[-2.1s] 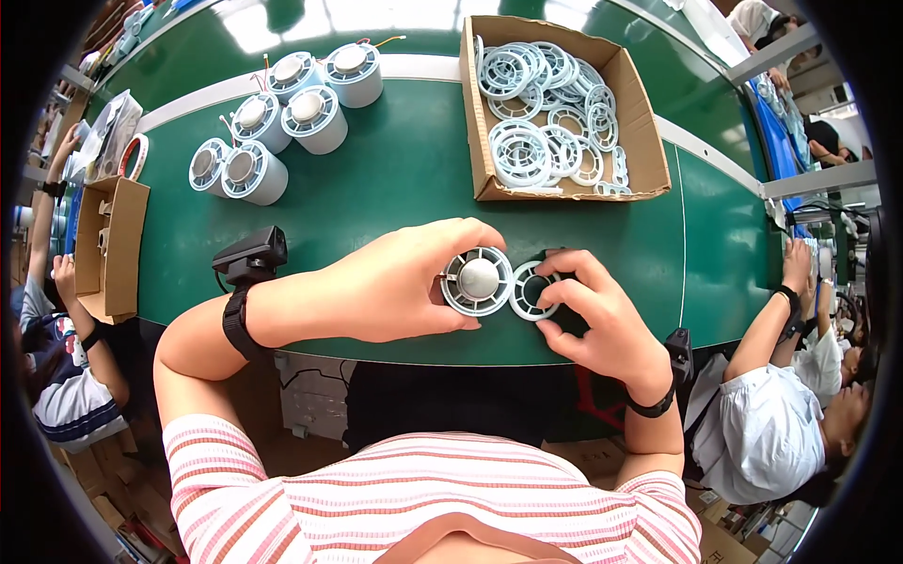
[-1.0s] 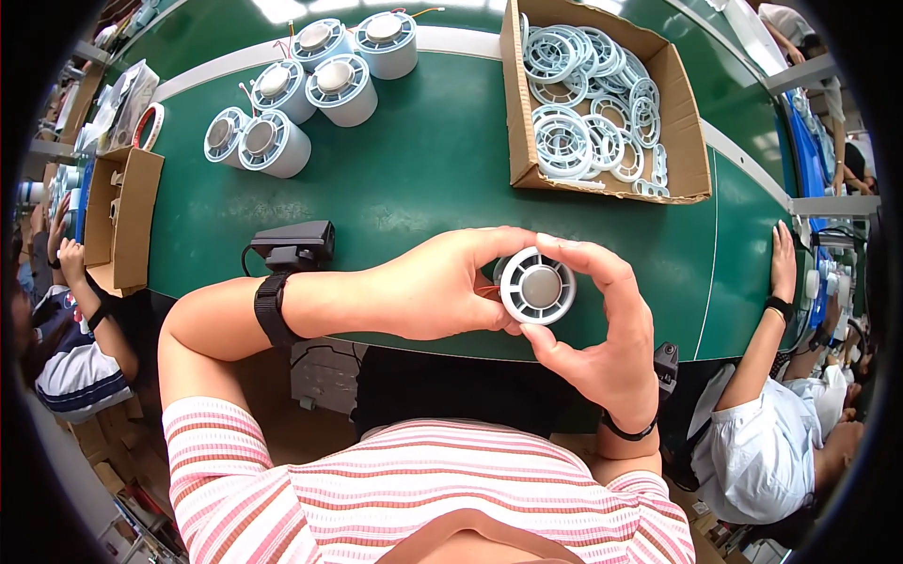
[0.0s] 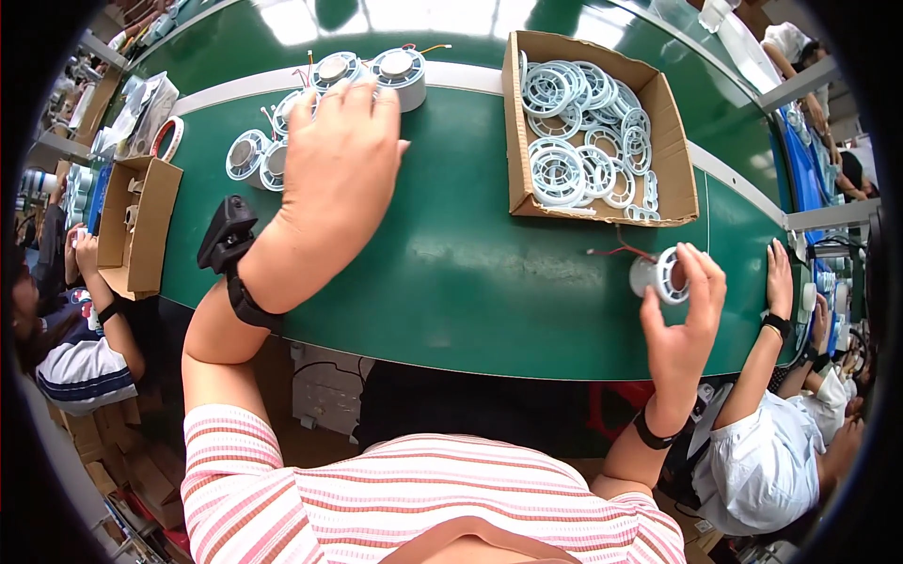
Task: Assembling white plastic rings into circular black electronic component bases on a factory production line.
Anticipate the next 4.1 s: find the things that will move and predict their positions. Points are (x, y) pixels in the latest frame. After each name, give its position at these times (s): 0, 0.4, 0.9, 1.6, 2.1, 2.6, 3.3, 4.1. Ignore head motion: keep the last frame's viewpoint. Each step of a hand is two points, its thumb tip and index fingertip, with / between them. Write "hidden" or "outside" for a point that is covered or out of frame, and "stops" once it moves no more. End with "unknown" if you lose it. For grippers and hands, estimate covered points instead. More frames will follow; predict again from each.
pale blue cylindrical base with wires: (659, 276) (732, 259) (732, 259) hidden hidden hidden hidden hidden
pale blue cylindrical base with wires: (417, 173) (473, 226) (496, 282) (502, 291) (524, 305) (523, 308) (539, 311) (735, 285)
pale blue cylindrical base with wires: (277, 165) (277, 165) (277, 165) (277, 165) (277, 165) (277, 165) (277, 165) (493, 269)
white spoked plastic ring: (674, 275) (741, 260) (741, 260) hidden hidden hidden hidden hidden
white spoked plastic ring: hidden hidden (619, 157) (566, 295) (528, 306) (527, 310) (543, 312) (737, 287)
left hand: (399, 145)/(406, 99) (469, 253)/(480, 196) (504, 320)/(519, 244) (492, 331)/(524, 260) (505, 334)/(544, 270) (502, 338)/(546, 281) (490, 306)/(510, 258) (458, 288)/(497, 233)
right hand: (650, 292)/(676, 249) (616, 181)/(619, 165) (630, 162)/(635, 141) (567, 332)/(569, 279) (516, 339)/(535, 269) (508, 351)/(528, 273) (534, 329)/(532, 277) (630, 142)/(633, 131)

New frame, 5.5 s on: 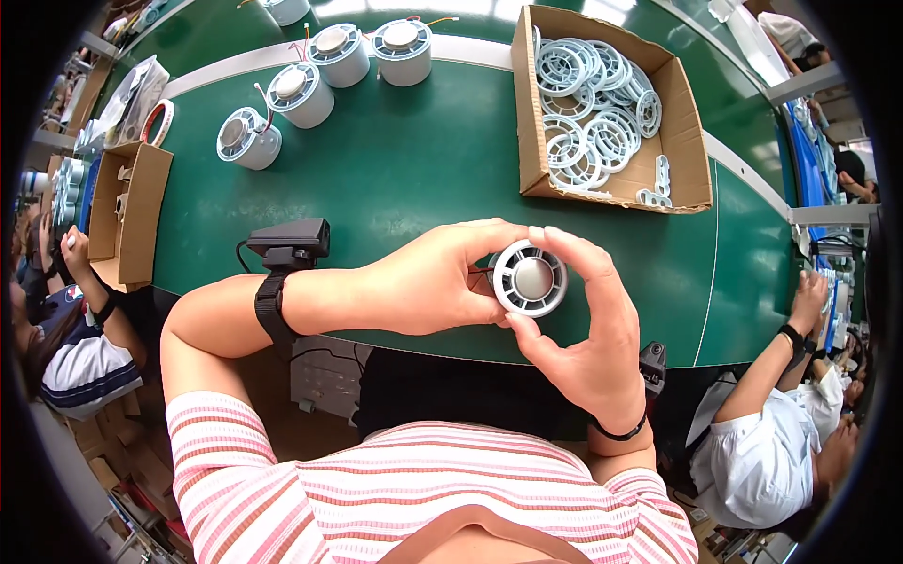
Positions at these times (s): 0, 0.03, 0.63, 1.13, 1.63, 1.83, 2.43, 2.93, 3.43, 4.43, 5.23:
pale blue cylindrical base with wires: (528, 278) (527, 278) (526, 278) (686, 255) (750, 257) hidden hidden hidden hidden hidden hidden
pale blue cylindrical base with wires: (404, 52) (404, 52) (404, 52) (404, 52) (484, 182) (483, 189) (499, 251) (526, 279) (528, 284) (676, 258) hidden
pale blue cylindrical base with wires: (340, 55) (340, 55) (340, 55) (340, 55) (340, 55) (340, 55) (340, 55) (340, 55) (340, 55) hidden (475, 245)
white spoked plastic ring: (531, 279) (531, 279) (529, 280) (700, 255) (754, 259) hidden hidden hidden hidden hidden hidden
white spoked plastic ring: hidden hidden hidden hidden (605, 140) (626, 131) (555, 290) (527, 279) (528, 287) (689, 257) hidden
left hand: (508, 313)/(546, 239) (508, 313)/(546, 240) (520, 281)/(547, 251) (432, 79)/(445, 44) (481, 205)/(507, 151) (481, 230)/(509, 150) (483, 295)/(513, 220) (509, 313)/(545, 242) (500, 327)/(536, 265) (361, 62)/(373, 22) (451, 265)/(514, 211)
right hand: (523, 310)/(551, 231) (524, 310)/(552, 234) (519, 316)/(538, 251) (680, 272)/(716, 232) (613, 135)/(618, 123) (644, 123)/(644, 106) (557, 309)/(581, 254) (524, 316)/(559, 226) (534, 326)/(535, 245) (666, 280)/(685, 233) (675, 186)/(674, 153)

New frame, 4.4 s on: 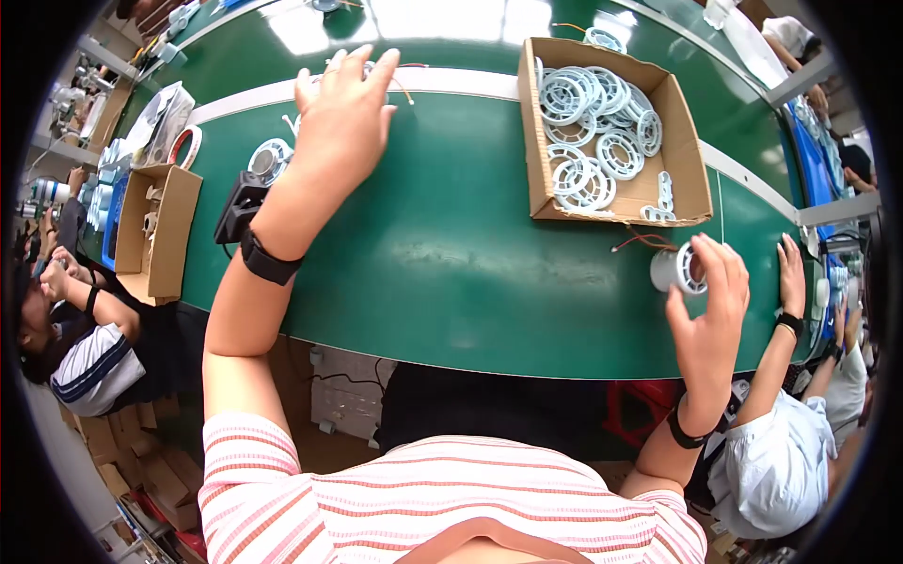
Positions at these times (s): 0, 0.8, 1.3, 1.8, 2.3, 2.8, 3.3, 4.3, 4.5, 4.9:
pale blue cylindrical base with wires: hidden (491, 266) (512, 272) (509, 284) (534, 305) (534, 306) (533, 308) (741, 272) hidden hidden
pale blue cylindrical base with wires: (330, 128) (330, 128) (330, 128) (330, 128) (330, 128) (330, 128) (330, 128) (509, 296) (507, 298) (495, 280)
white spoked plastic ring: hidden (642, 195) (580, 294) (581, 298) (537, 305) (536, 309) (534, 312) (745, 273) hidden hidden
white spoked plastic ring: hidden hidden hidden hidden hidden hidden hidden hidden (627, 115) (580, 294)
left hand: (380, 98)/(389, 60) (469, 287)/(525, 234) (489, 311)/(516, 242) (496, 325)/(525, 252) (520, 337)/(556, 271) (511, 347)/(554, 281) (530, 310)/(553, 285) (503, 340)/(544, 283) (501, 342)/(543, 283) (481, 315)/(527, 256)
right hand: (673, 292)/(688, 245) (673, 201)/(670, 169) (582, 325)/(591, 262) (572, 325)/(606, 261) (537, 341)/(562, 256) (536, 343)/(553, 267) (531, 341)/(535, 277) (585, 133)/(604, 136) (633, 124)/(647, 116) (569, 319)/(568, 299)

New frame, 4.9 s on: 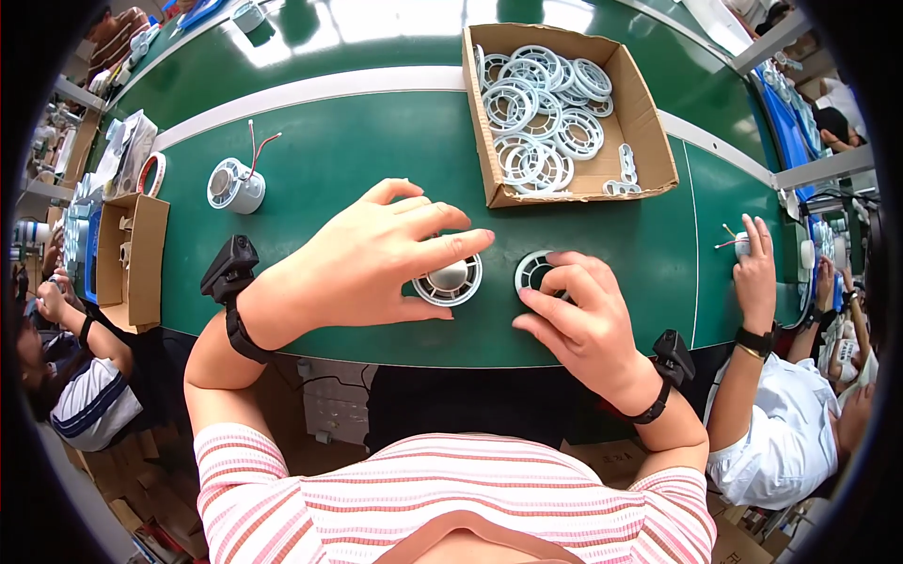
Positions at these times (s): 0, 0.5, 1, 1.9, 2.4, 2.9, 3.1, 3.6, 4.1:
pale blue cylindrical base with wires: (447, 274) (472, 289) (494, 293) (494, 297) (526, 292) (732, 240) stops
pale blue cylindrical base with wires: (236, 186) (236, 186) (236, 186) (236, 186) (236, 186) (303, 200) (337, 208) (433, 232) (480, 269)
white spoked plastic ring: (542, 279) (535, 268) (493, 292) (498, 296) (534, 293) (743, 240) (743, 240) (743, 240) hidden
white spoked plastic ring: hidden hidden hidden hidden hidden hidden hidden (539, 265) (550, 282)
left hand: (443, 310)/(481, 246) (458, 340)/(493, 274) (485, 329)/(510, 259) (480, 332)/(515, 268) (478, 314)/(492, 255) (373, 222)/(359, 184) (463, 283)/(458, 253) (448, 264)/(452, 188) (480, 307)/(499, 232)
right hand: (536, 306)/(530, 285) (532, 310)/(526, 256) (494, 326)/(496, 251) (493, 345)/(489, 267) (532, 316)/(528, 257) (640, 168)/(639, 141) (560, 106)/(562, 84) (564, 282)/(559, 269) (544, 311)/(552, 251)

